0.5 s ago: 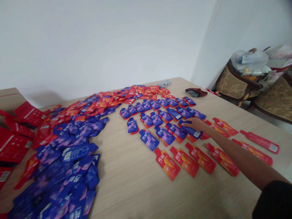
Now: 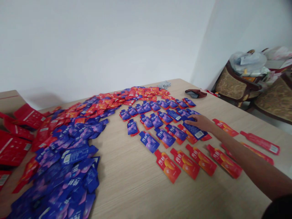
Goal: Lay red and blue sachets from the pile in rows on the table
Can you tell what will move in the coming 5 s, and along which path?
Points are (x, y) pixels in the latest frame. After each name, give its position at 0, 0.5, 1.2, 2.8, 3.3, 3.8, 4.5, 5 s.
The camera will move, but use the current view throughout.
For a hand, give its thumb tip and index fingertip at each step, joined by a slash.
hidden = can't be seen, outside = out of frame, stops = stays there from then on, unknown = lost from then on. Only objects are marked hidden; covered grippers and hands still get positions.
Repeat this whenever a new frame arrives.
blue sachet: (195, 129) (177, 187) (157, 209) (191, 132) stops
right hand: (185, 121)/(187, 120) (168, 166)/(161, 155) (159, 214)/(156, 172) (190, 130)/(188, 125) (189, 130)/(190, 126) (191, 129)/(192, 127) (97, 214)/(97, 195) (95, 183)/(100, 174)

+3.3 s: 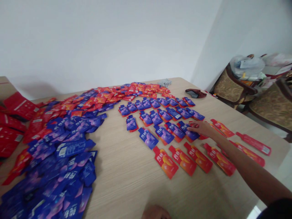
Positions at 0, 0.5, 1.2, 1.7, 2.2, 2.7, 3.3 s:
blue sachet: hidden hidden hidden (90, 177) (106, 168) (151, 204) (140, 190)
left hand: (180, 215)/outside outside outside outside outside (148, 213)/(128, 197) (145, 206)/(148, 194)
right hand: (188, 128)/(188, 125) (191, 127)/(191, 126) (93, 208)/(93, 189) (91, 178)/(96, 169) (109, 163)/(107, 160) (153, 192)/(143, 177) (147, 218)/(152, 180)

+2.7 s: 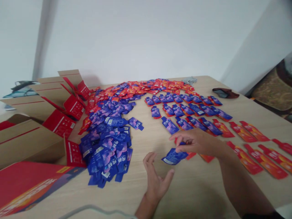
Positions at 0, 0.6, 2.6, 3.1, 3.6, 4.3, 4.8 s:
blue sachet: (174, 156) (162, 156) (224, 127) stops
left hand: (169, 168)/(156, 154) (166, 165)/(167, 161) unknown
right hand: (177, 149)/(169, 141) (172, 163)/(175, 145) (226, 124)/(224, 123) (226, 124)/(226, 124) (220, 123)/(218, 122) (143, 159)/(140, 148) (135, 132)/(137, 124)

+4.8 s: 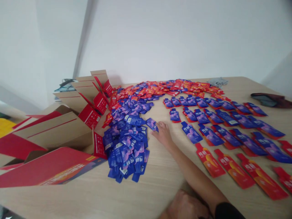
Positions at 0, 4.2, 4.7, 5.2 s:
blue sachet: (152, 125) hidden hidden outside
blue sachet: (135, 120) (135, 120) (147, 126) (181, 129)
right hand: (152, 132)/(155, 125) (156, 134)/(154, 128) (150, 128)/(151, 124) (180, 126)/(180, 122)

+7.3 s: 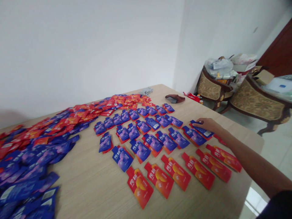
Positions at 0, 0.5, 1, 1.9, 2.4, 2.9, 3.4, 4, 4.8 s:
blue sachet: hidden hidden hidden hidden outside outside (160, 176) (164, 200) (142, 187)
right hand: (194, 124)/(196, 124) (198, 125)/(200, 124) (199, 136)/(197, 130) outside outside/(29, 211) outside (150, 164)/(158, 157) (153, 184)/(153, 180) (135, 178)/(134, 171)

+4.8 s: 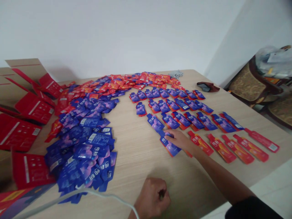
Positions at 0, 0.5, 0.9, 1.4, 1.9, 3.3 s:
blue sachet: (99, 139) (99, 139) (99, 139) (99, 139) (100, 140) (221, 175)
left hand: (164, 197)/(162, 198) (164, 199)/(162, 199) (168, 203)/(165, 206) (162, 211)/(156, 214) (161, 201)/(161, 206) (153, 196)/(149, 202)
right hand: (166, 136)/(163, 133) (168, 137)/(167, 133) (146, 172)/(144, 167) (106, 146)/(107, 138) (105, 147)/(107, 137) (220, 157)/(207, 158)

